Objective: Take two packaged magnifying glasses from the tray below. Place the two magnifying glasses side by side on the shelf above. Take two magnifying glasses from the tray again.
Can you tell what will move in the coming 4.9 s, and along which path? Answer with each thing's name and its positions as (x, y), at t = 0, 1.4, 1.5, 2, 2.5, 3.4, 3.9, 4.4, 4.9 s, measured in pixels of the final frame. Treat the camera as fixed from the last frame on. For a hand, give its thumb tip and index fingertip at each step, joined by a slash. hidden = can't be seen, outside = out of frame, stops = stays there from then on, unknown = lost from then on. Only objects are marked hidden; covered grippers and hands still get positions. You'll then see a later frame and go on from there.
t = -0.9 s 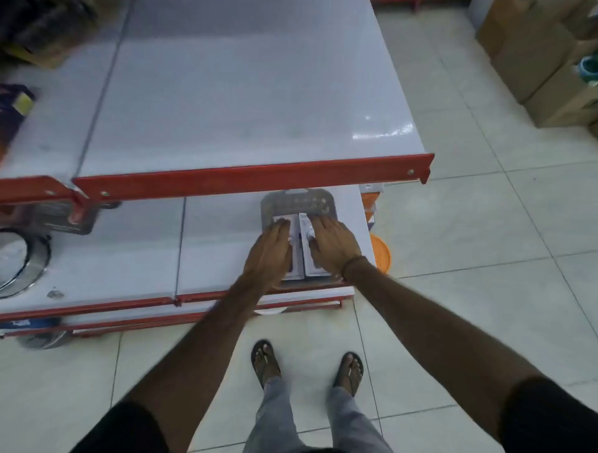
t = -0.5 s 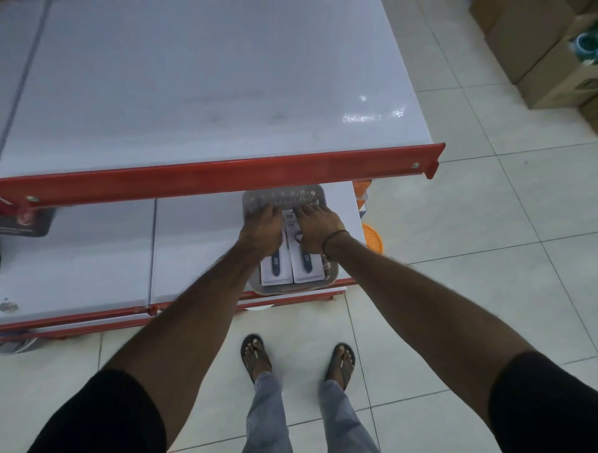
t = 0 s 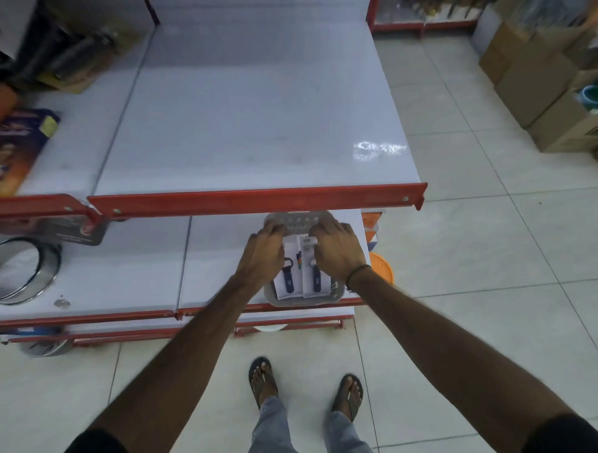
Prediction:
packaged dark-handled magnifying glass: (288, 268) (190, 145) (192, 148) (178, 152) stops
packaged dark-handled magnifying glass: (316, 267) (234, 138) (234, 144) (245, 147) (238, 151) stops
packaged white-handled magnifying glass: hidden (283, 267) (283, 267) (283, 267) (283, 267) (290, 274) (287, 279) (276, 236) (284, 136)
packaged white-handled magnifying glass: hidden (307, 264) (307, 264) (307, 264) (307, 264) (314, 272) (317, 280) (360, 275) (357, 113)
left hand: (281, 245)/(286, 233) (163, 100)/(182, 99) (165, 105)/(184, 105) (160, 107)/(181, 103) (236, 225)/(245, 211) (296, 250)/(294, 224) (283, 261)/(291, 249) (245, 179)/(263, 146) (275, 85)/(297, 86)
right hand: (321, 251)/(314, 235) (233, 92)/(214, 88) (230, 103)/(212, 101) (236, 100)/(225, 93) (279, 213)/(279, 216) (305, 257)/(303, 229) (317, 257)/(307, 250) (356, 182)/(337, 176) (363, 63)/(337, 58)

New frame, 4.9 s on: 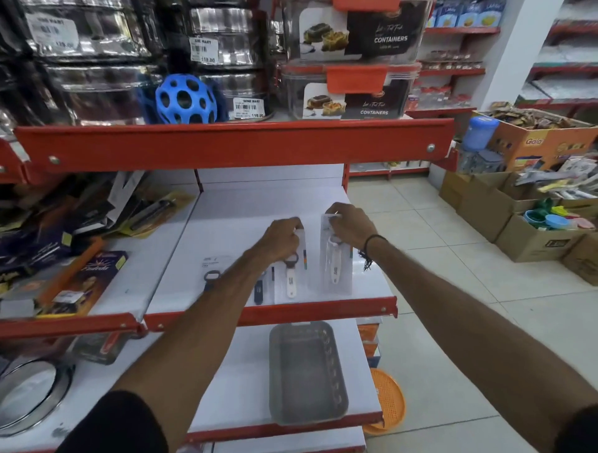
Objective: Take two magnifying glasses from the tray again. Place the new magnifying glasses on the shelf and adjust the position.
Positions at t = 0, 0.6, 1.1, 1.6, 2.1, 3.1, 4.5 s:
packaged dark-handled magnifying glass: (261, 282) (261, 282) (255, 279) (247, 280) (247, 280) (249, 281) (251, 290)
packaged white-handled magnifying glass: (291, 267) (294, 283) (294, 283) (294, 283) (294, 283) (284, 278) (284, 278)
packaged white-handled magnifying glass: (336, 256) (311, 277) stops
left hand: (285, 236)/(298, 235) (223, 259)/(231, 242) (205, 301)/(214, 265) (214, 300)/(219, 265) (216, 300)/(221, 269) (249, 297)/(250, 264) (287, 295)/(284, 264)
right hand: (339, 223)/(323, 220) (261, 264)/(263, 246) (254, 298)/(253, 266) (244, 298)/(246, 265) (245, 299)/(245, 267) (287, 295)/(284, 264) (316, 294)/(310, 261)

